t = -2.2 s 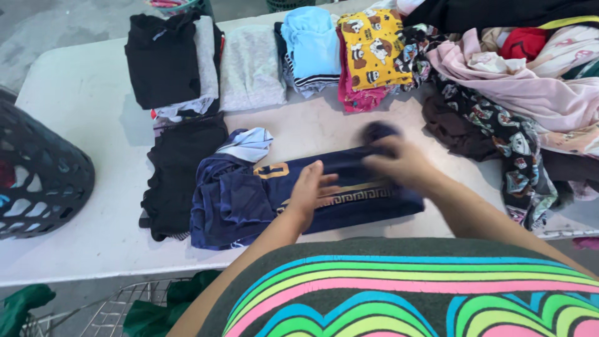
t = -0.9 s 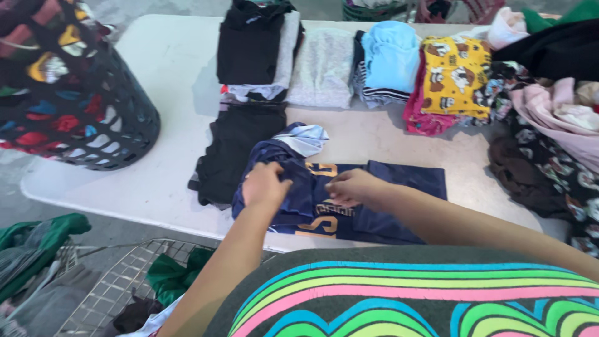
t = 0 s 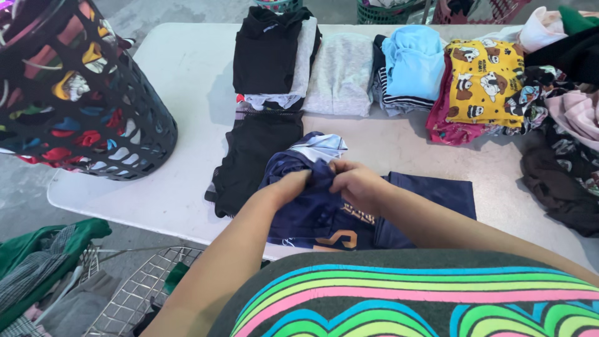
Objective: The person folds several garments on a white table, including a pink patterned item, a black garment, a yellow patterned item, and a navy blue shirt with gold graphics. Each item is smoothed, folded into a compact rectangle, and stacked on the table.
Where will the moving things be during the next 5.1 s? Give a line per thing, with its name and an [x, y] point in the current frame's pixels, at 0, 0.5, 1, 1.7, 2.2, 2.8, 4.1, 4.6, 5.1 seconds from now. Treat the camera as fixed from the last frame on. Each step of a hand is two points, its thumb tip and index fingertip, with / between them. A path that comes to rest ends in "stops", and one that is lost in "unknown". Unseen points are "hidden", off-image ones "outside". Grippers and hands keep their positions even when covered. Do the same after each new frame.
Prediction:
navy blue shirt with gold graphics: [356, 208] [354, 205] [355, 208] [358, 206] [361, 202] [390, 202] [413, 209] [421, 207] [427, 206]
left hand: [313, 170]/[316, 173] [288, 154]/[281, 158] [295, 191]/[284, 188] [306, 170]/[286, 165] [319, 178]/[316, 180] [311, 160]/[304, 152] [333, 179]/[309, 166] [330, 184]/[322, 167] [359, 188]/[352, 171]
right hand: [331, 188]/[325, 173] [344, 186]/[337, 178] [354, 188]/[351, 182] [437, 201]/[464, 199] [456, 207]/[460, 192] [443, 210]/[462, 176] [444, 188]/[456, 172] [415, 212]/[417, 181] [403, 187]/[403, 185]

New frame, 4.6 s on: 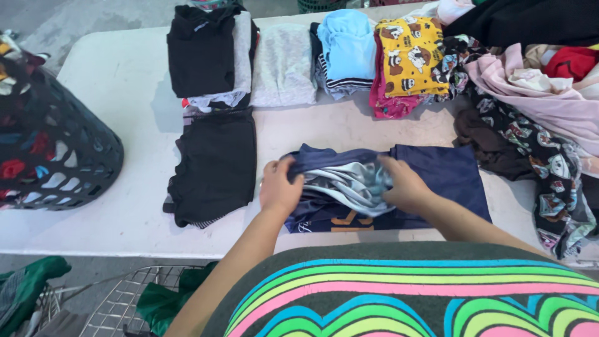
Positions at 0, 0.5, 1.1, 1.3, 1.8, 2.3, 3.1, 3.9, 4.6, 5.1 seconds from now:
navy blue shirt with gold graphics: [384, 189] [388, 187] [412, 179] [407, 180] [398, 158] [337, 186] [337, 185] [323, 179] [355, 160] [339, 183]
left hand: [296, 180]/[285, 165] [322, 179]/[314, 164] [399, 209]/[420, 182] [416, 210]/[428, 189] [413, 168]/[403, 124] [305, 172]/[272, 160] [309, 172]/[295, 162] [285, 164]/[263, 158] [298, 138]/[330, 145] [295, 171]/[284, 154]
right hand: [380, 194]/[377, 165] [364, 172]/[364, 170] [464, 148]/[433, 165] [427, 181]/[467, 171] [411, 132]/[405, 132] [362, 167]/[378, 158] [352, 156]/[352, 143] [338, 151]/[355, 137] [354, 186]/[331, 167] [362, 202]/[360, 175]

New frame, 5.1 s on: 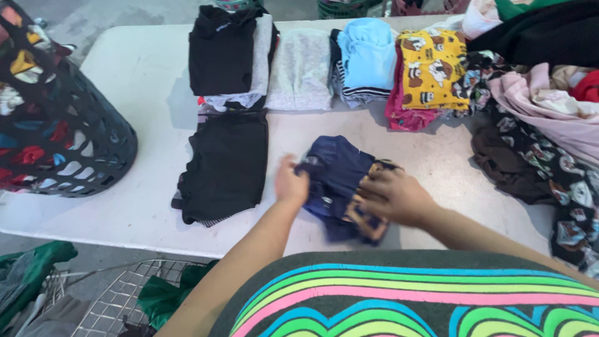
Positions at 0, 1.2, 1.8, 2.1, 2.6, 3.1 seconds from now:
navy blue shirt with gold graphics: [344, 187] [346, 173] [349, 170] [356, 169] [362, 166] [357, 173]
left hand: [301, 173]/[291, 155] [314, 154]/[303, 163] [346, 153]/[350, 151] [338, 145]/[340, 143] [328, 161]/[319, 156] [319, 148]/[345, 157]
right hand: [367, 208]/[366, 180] [368, 148]/[365, 149] [365, 161]/[354, 154] [374, 150]/[363, 148] [387, 146]/[375, 143] [379, 143]/[364, 154]

